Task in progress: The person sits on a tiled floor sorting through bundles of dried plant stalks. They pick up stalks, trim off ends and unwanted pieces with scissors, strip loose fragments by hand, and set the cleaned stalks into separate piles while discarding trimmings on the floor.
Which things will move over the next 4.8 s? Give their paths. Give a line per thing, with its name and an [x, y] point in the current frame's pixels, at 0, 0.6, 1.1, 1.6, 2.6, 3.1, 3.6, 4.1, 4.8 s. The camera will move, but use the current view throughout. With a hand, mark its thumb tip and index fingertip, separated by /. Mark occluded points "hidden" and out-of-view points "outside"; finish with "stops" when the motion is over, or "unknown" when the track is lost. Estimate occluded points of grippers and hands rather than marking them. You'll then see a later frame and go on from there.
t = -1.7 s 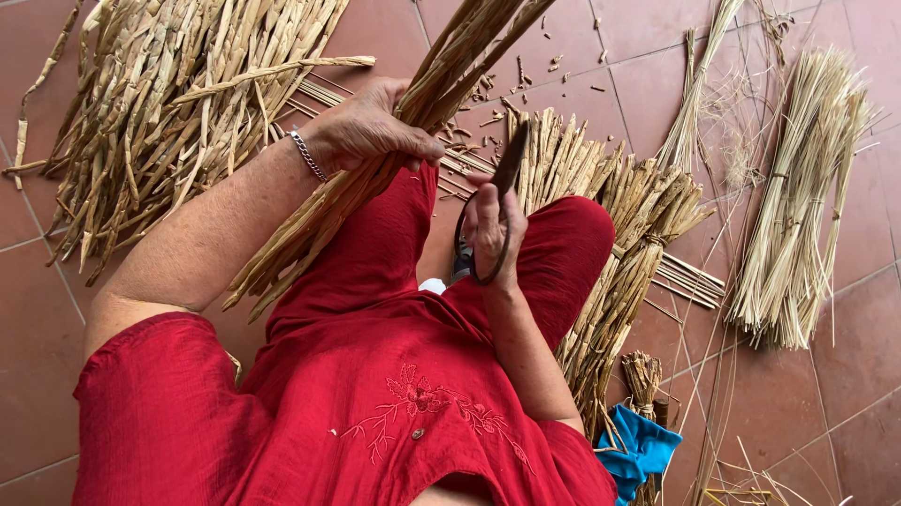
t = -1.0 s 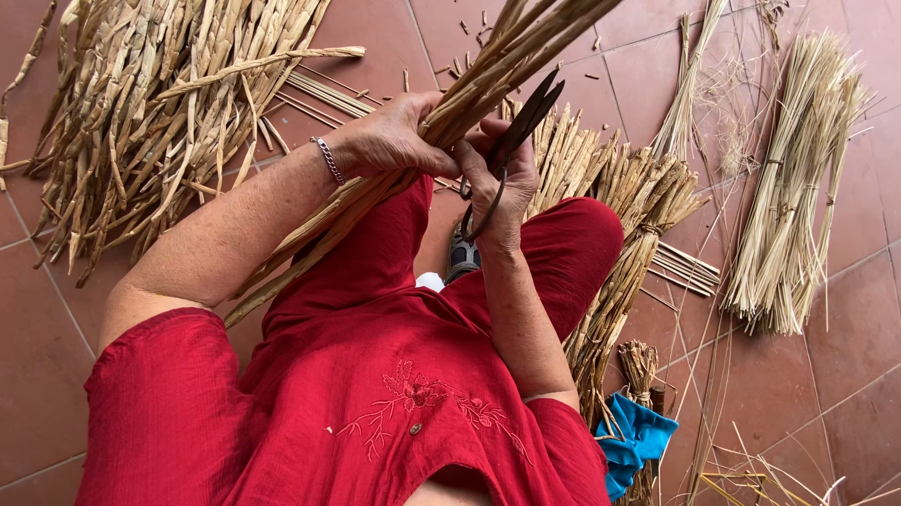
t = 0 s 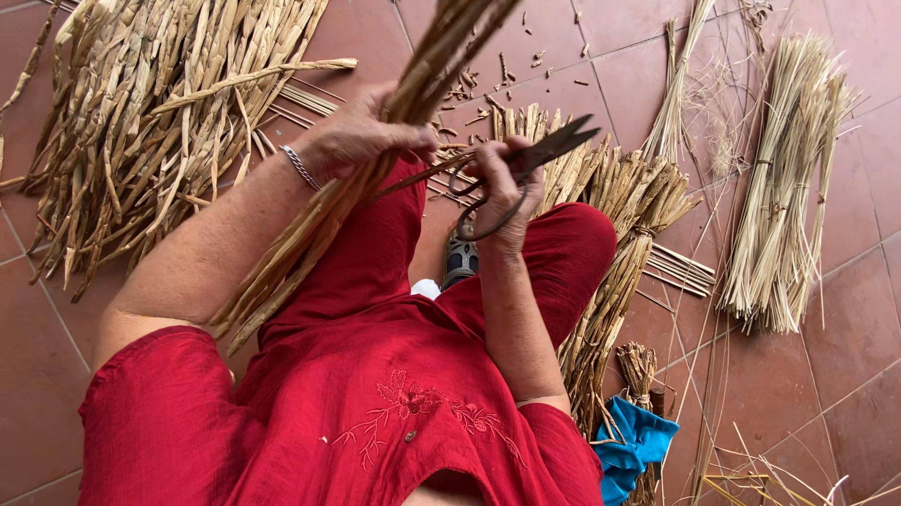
black metal scissors: [521, 164] [663, 142] [443, 229] [423, 204] [496, 175] [503, 169] [540, 184] [520, 184] [434, 188]
handful of dried stalks: [387, 141] [162, 116] [203, 156] [219, 134] [225, 156] [258, 164] [281, 172] [287, 165] [312, 174]
pair of thin dried strands: [429, 171] [537, 86] [448, 205] [450, 249] stops
left hand: [419, 131]/[427, 112] [229, 21]/[219, 45] [260, 61]/[265, 87] [249, 98]/[270, 111] [248, 147]/[265, 161] [288, 177]/[288, 178] [301, 197]/[306, 189] [312, 189]/[319, 172] [336, 193]/[344, 186]
right hand: [491, 151]/[510, 138] [650, 101]/[670, 105] [422, 242]/[431, 233] [408, 204]/[405, 201] [494, 179]/[469, 182] [502, 180]/[485, 156] [529, 174]/[544, 156] [525, 194]/[489, 171] [420, 183]/[427, 182]

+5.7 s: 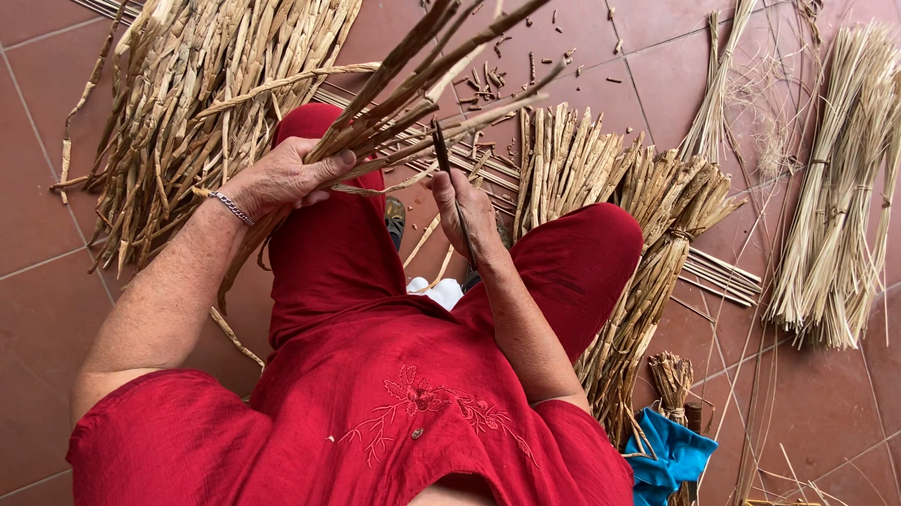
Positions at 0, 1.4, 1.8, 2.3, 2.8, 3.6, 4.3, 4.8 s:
black metal scissors: [449, 180] [498, 161] [497, 169] [519, 162] [589, 172] [608, 186] [538, 162] [515, 170]
handful of dried stalks: [327, 155] [348, 174] [350, 182] [342, 183] [341, 193] [305, 169] [216, 194] [196, 196]
left hand: [352, 158]/[356, 174] [369, 192]/[376, 176] [372, 200]/[372, 182] [371, 201]/[372, 182] [368, 208]/[365, 186] [324, 178]/[319, 197] [233, 190]/[256, 209] [196, 188]/[237, 186]
right hand: [439, 178]/[434, 181] [491, 161]/[478, 164] [490, 164]/[482, 163] [529, 167]/[493, 169] [593, 179]/[580, 150] [652, 188]/[592, 164] [589, 150]/[519, 127] [559, 156]/[496, 146]

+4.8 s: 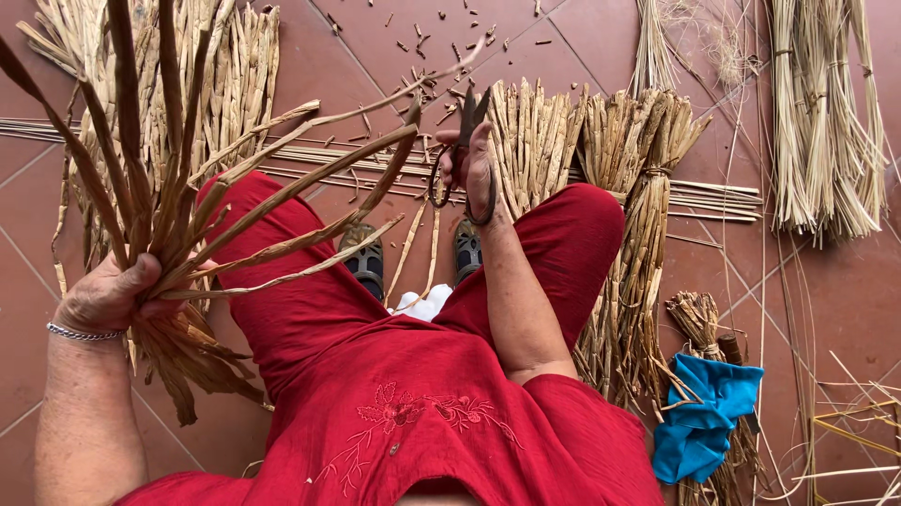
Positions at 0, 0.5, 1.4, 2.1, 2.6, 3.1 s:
black metal scissors: [465, 148] [467, 142] [391, 201] [392, 184] [394, 167] [394, 167]
handful of dried stalks: [155, 267] [160, 273] hidden hidden [555, 193] hidden
thick bundle of dried stalks: [535, 152] [535, 152] [535, 152] [535, 152] [535, 152] [524, 203]
right hand: [490, 119]/[434, 130] [492, 107]/[440, 135] [384, 217]/[383, 185] [377, 91]/[370, 45] [558, 238]/[579, 202] [526, 314]/[542, 309]

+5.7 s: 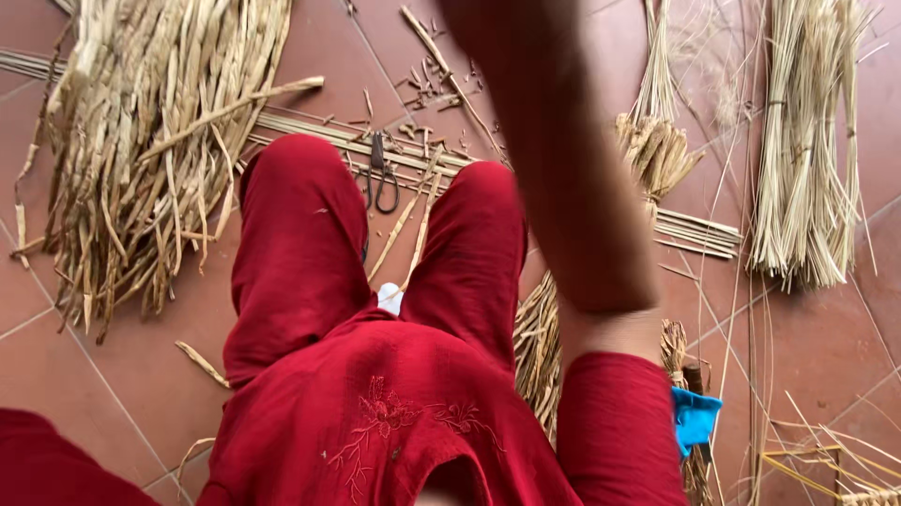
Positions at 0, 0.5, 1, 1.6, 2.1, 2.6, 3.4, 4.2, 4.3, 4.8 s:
thick bundle of dried stalks: hidden [337, 231] [337, 226] [333, 250] [331, 242] [317, 213] [221, 207] [251, 204] [259, 193] [307, 172]
pair of thin dried strands: [411, 218] hidden hidden hidden hidden hidden [419, 249] [431, 218] [439, 195] [416, 144]

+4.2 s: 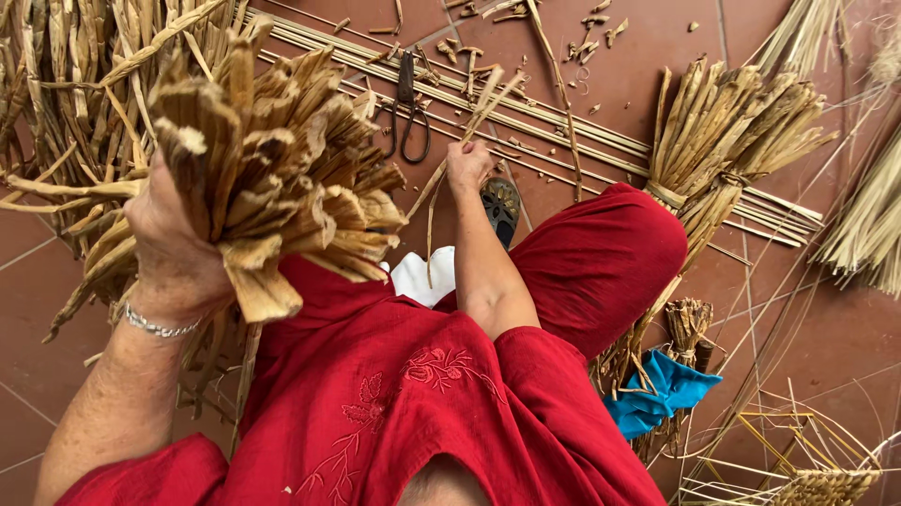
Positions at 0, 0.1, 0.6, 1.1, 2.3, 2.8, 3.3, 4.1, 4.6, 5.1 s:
thick bundle of dried stalks: [246, 197] [255, 183] [316, 147] [331, 161] [342, 153] [323, 207] [331, 215] [304, 251] [326, 237] [323, 218]
pair of thin dried strands: [465, 141] [478, 119] [455, 62] outside [456, 339] [503, 161] [499, 196] [489, 214] [504, 254] [524, 202]
left hand: [297, 212]/[220, 144] [315, 206]/[244, 131] [397, 153]/[336, 64] [446, 193]/[448, 54] [482, 184]/[509, 68] [472, 245]/[521, 156] [507, 128]/[514, 102] [482, 229]/[451, 124] [516, 208]/[531, 193] [500, 199]/[509, 190]
right hand: [455, 123]/[466, 135] [471, 90]/[481, 101] [467, 18]/[458, 1] [458, 16]/outside [474, 292]/[472, 287] [506, 227]/[514, 223] [485, 236]/[499, 233] [499, 226]/[508, 235] [503, 239]/[527, 239] [528, 204]/[559, 205]

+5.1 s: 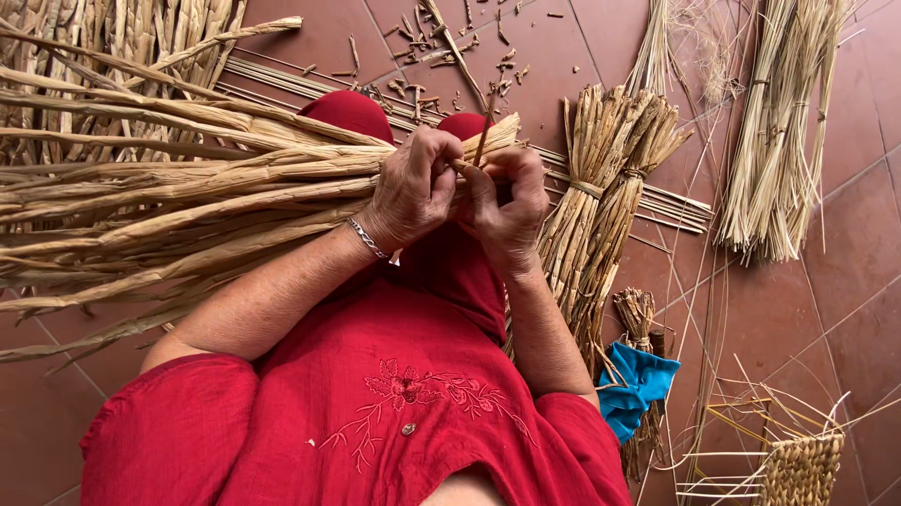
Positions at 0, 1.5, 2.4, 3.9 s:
thick bundle of dried stalks: [303, 183] [320, 195] [321, 200] [313, 190]
pair of thin dried strands: [465, 162] [446, 175] [443, 188] [467, 179]
left hand: [447, 166]/[451, 145] [431, 212]/[450, 185] [440, 219]/[445, 204] [455, 207]/[460, 189]
right hand: [468, 168]/[491, 159] [438, 203]/[446, 200] [444, 210]/[459, 201] [488, 197]/[488, 185]

